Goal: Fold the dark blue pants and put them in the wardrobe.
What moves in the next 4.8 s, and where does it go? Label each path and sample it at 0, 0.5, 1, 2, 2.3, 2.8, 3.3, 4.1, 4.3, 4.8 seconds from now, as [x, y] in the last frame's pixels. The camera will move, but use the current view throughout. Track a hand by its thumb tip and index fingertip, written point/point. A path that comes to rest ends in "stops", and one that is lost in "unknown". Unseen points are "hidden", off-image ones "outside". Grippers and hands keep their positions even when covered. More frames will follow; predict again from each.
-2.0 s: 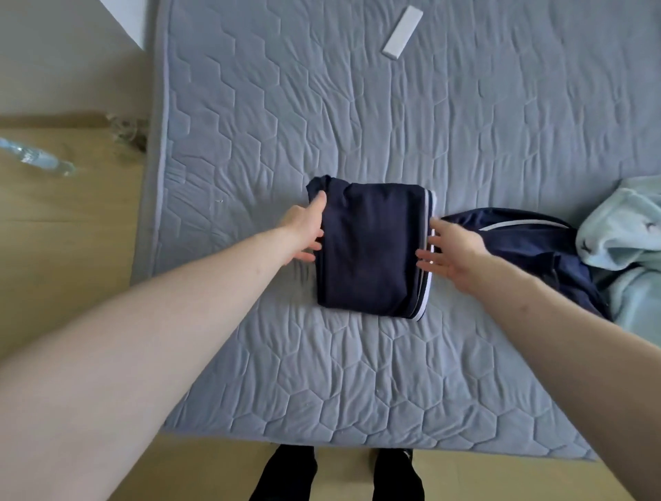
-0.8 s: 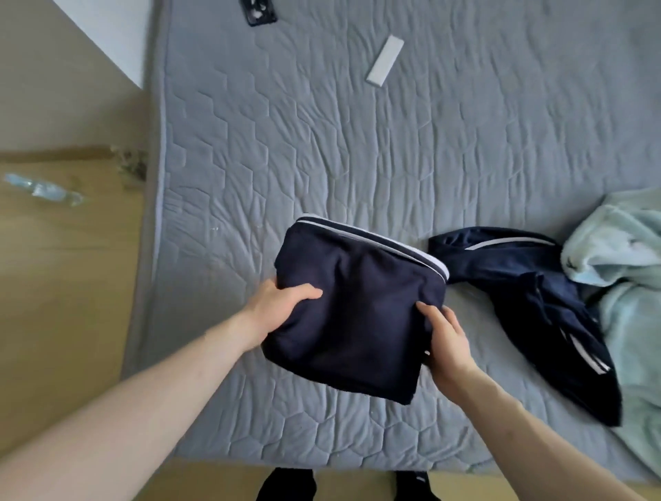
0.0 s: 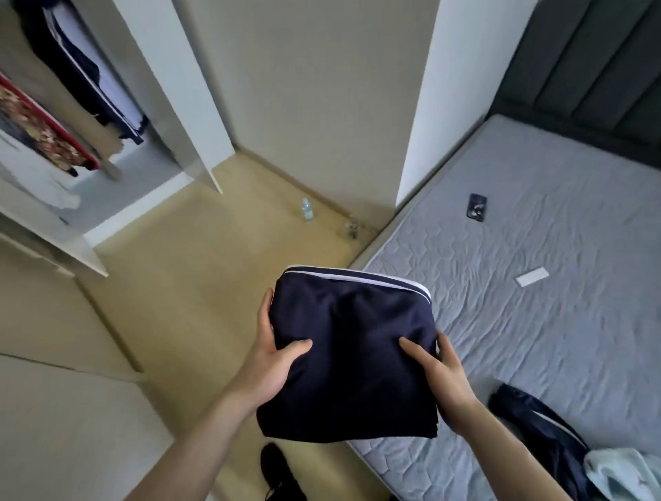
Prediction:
dark blue pants with white stripes: [351, 354] [111, 239] [22, 107] outside outside outside outside outside outside outside
left hand: [307, 340]/[273, 288] [88, 237]/[45, 193] outside outside outside outside outside outside outside outside
right hand: [401, 342]/[410, 327] [170, 228]/[203, 213] [81, 95]/[109, 87] outside outside outside outside outside outside outside

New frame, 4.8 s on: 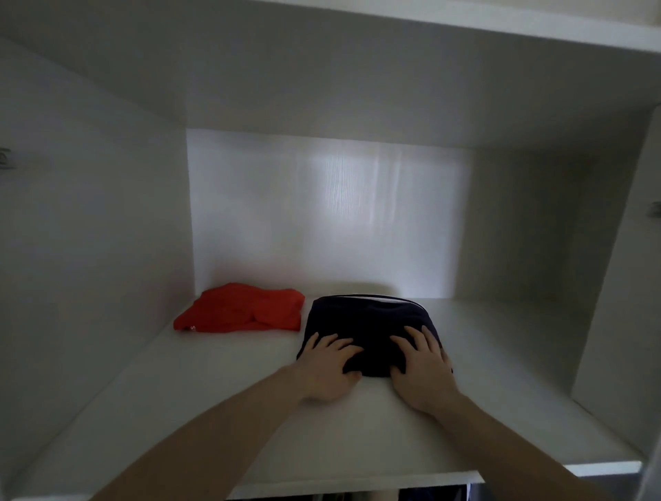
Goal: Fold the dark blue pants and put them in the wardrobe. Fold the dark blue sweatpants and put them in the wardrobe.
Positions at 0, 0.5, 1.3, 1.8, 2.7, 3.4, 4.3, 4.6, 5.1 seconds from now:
dark blue pants with white stripes: [371, 333] [365, 309] [360, 299] [353, 307] hidden hidden hidden hidden hidden
left hand: [359, 368]/[361, 343] [354, 338]/[354, 322] [351, 326]/[351, 311] [413, 379]/[429, 333] unknown
right hand: [393, 362]/[392, 331] [378, 338]/[381, 313] [378, 325]/[384, 298] [442, 418]/[460, 363] unknown

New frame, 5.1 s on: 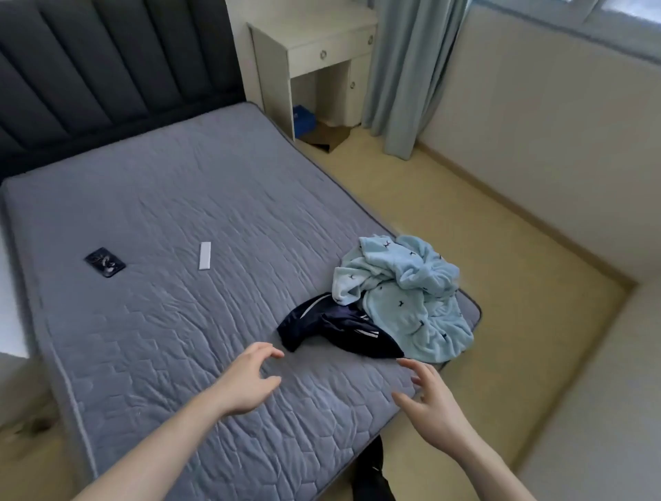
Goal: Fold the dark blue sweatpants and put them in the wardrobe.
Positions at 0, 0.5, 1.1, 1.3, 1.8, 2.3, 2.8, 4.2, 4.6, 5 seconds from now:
dark blue sweatpants with white stripes: [336, 325] [336, 325] [340, 319] [337, 327] [276, 397] [272, 421] outside outside outside outside
left hand: [278, 377]/[283, 356] [324, 332]/[329, 328] [346, 343]/[347, 336] [347, 349]/[355, 341] [186, 366]/[188, 325] [255, 474]/[232, 444] [136, 440]/[174, 449] outside outside/[173, 487] [131, 483]/[143, 466]
right hand: [394, 390]/[396, 361] [399, 329]/[394, 314] [384, 356]/[381, 336] [372, 368]/[370, 321] [307, 377]/[306, 392] [213, 349]/[196, 379] outside/[217, 452] [198, 431]/[212, 431] [177, 453]/[182, 443] [261, 455]/[252, 450]

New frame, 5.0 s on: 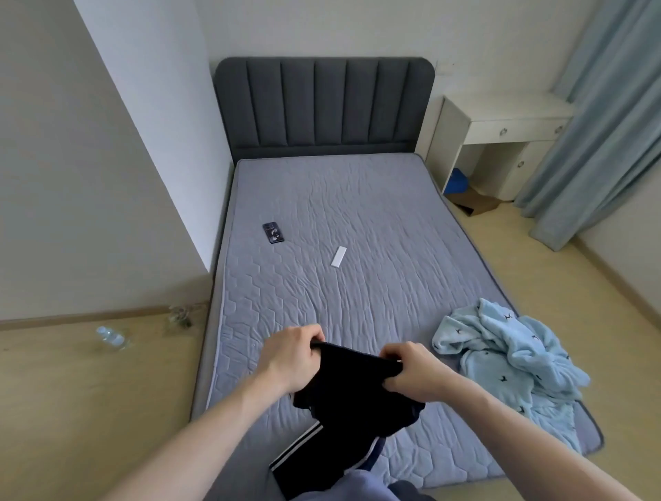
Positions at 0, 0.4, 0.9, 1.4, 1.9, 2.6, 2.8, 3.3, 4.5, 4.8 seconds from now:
dark blue sweatpants with white stripes: [346, 413] [356, 420] [361, 220] [368, 90] [347, 273] [342, 365] [340, 367] [341, 368] [362, 355] [362, 359]
left hand: [313, 347]/[318, 344] [310, 350]/[311, 357] [314, 77]/[317, 90] outside [313, 299]/[319, 304] [322, 455]/[325, 453] [327, 481]/[331, 477] [323, 482]/[317, 473] [402, 439]/[396, 413] [402, 452]/[407, 454]
right hand: [390, 382]/[385, 375] [410, 374]/[414, 380] [435, 116]/[435, 126] [471, 6]/[454, 5] [403, 293]/[392, 294] [397, 448]/[385, 449] [399, 468]/[387, 467] [394, 470]/[384, 461] [424, 435]/[416, 426] [419, 431]/[414, 425]

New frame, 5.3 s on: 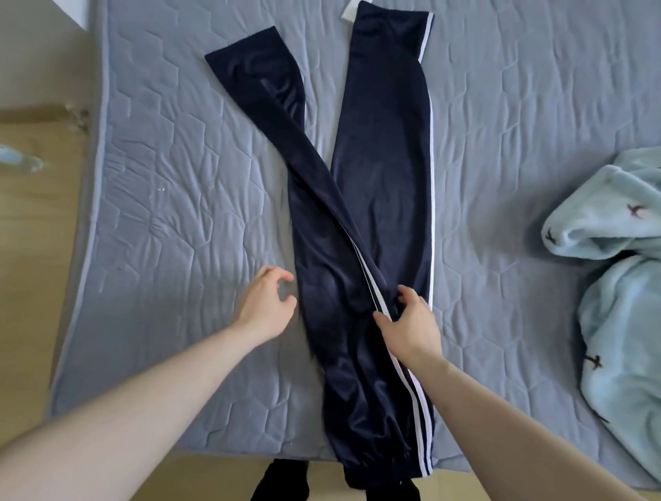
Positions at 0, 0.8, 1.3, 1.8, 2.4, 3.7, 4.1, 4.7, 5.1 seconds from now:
dark blue sweatpants with white stripes: [364, 248] [367, 220] [360, 202] [362, 183] [374, 191] [384, 210] [379, 237] [387, 256] [383, 254]
left hand: [288, 299]/[290, 283] [316, 203]/[250, 191] [324, 190]/[239, 185] [325, 188]/[245, 182] [331, 177]/[242, 187] unknown
right hand: [376, 312]/[398, 289] [373, 233]/[384, 209] [369, 177]/[365, 177] [388, 157]/[384, 159] [342, 152]/[344, 114] [417, 167]/[418, 178] [397, 244]/[415, 245] [411, 364]/[419, 374] [407, 454]/[407, 449]

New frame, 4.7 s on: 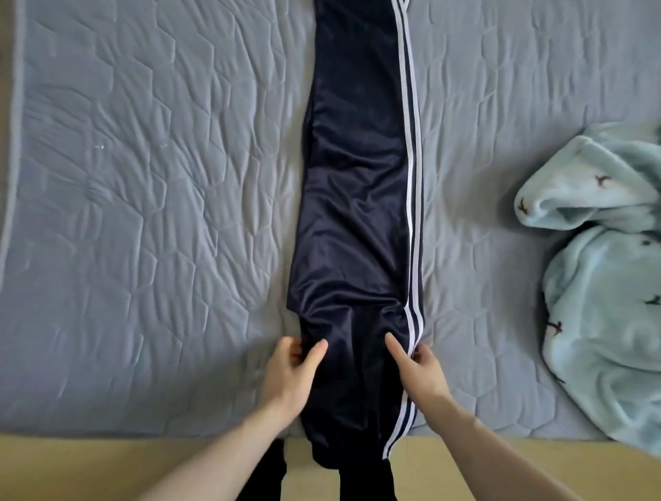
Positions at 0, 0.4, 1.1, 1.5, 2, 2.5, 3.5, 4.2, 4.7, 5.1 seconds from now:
dark blue sweatpants with white stripes: [362, 227] [357, 225] [358, 234] [363, 181] [359, 185] [347, 291] [337, 246] [342, 260] [170, 471] hidden
left hand: [326, 343]/[311, 349] [317, 425]/[313, 421] [294, 397]/[299, 383] [299, 175]/[301, 176] [322, 268]/[289, 269] [296, 417]/[270, 409] [301, 196]/[277, 171] [333, 212]/[329, 198] outside unknown
right hand: [385, 338]/[392, 347] [380, 427]/[380, 422] [399, 408]/[417, 367] [446, 190]/[431, 204] [388, 276]/[414, 273] [408, 435]/[407, 429] [386, 262]/[399, 260] [368, 317]/[375, 316] [323, 413]/[364, 340] unknown

